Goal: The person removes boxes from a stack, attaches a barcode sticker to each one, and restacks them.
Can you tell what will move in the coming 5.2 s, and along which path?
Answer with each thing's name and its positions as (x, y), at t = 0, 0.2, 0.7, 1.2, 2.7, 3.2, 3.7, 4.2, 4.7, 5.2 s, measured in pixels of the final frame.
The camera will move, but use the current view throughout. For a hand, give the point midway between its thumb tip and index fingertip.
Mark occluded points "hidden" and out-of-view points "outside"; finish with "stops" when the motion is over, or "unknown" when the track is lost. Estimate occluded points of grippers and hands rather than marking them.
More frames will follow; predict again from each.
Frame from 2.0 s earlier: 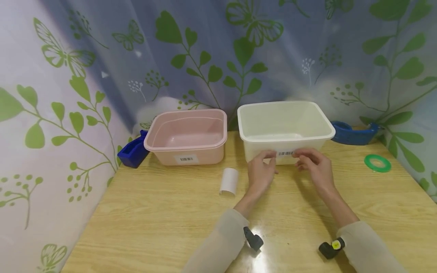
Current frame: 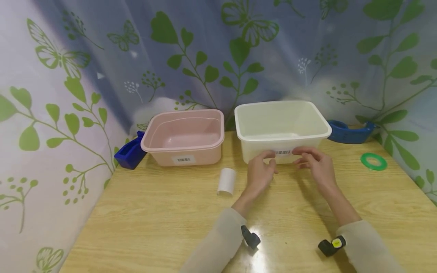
left hand: (272, 156) (275, 154) (278, 158) (270, 157) (206, 157) (161, 151) (151, 146) stops
right hand: (294, 151) (292, 149) (286, 154) (293, 151) (235, 163) (246, 154) (297, 133) (317, 131) (315, 137) (317, 143)

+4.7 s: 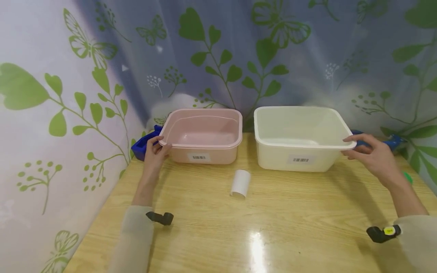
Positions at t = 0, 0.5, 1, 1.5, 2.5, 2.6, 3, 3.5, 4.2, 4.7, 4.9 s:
white barcode sticker: (301, 160) (297, 161) (296, 161) (292, 158) (265, 126) (259, 125) (231, 128) (211, 128) (195, 136) (197, 142) (198, 142)
white plastic box: (302, 137) (301, 139) (300, 140) (297, 137) (272, 100) (265, 100) (234, 103) (213, 102) (198, 113) (199, 120) (200, 120)
right hand: (338, 145) (339, 151) (336, 152) (335, 150) (315, 117) (307, 115) (273, 115) (247, 111) (231, 123) (230, 130) (231, 131)

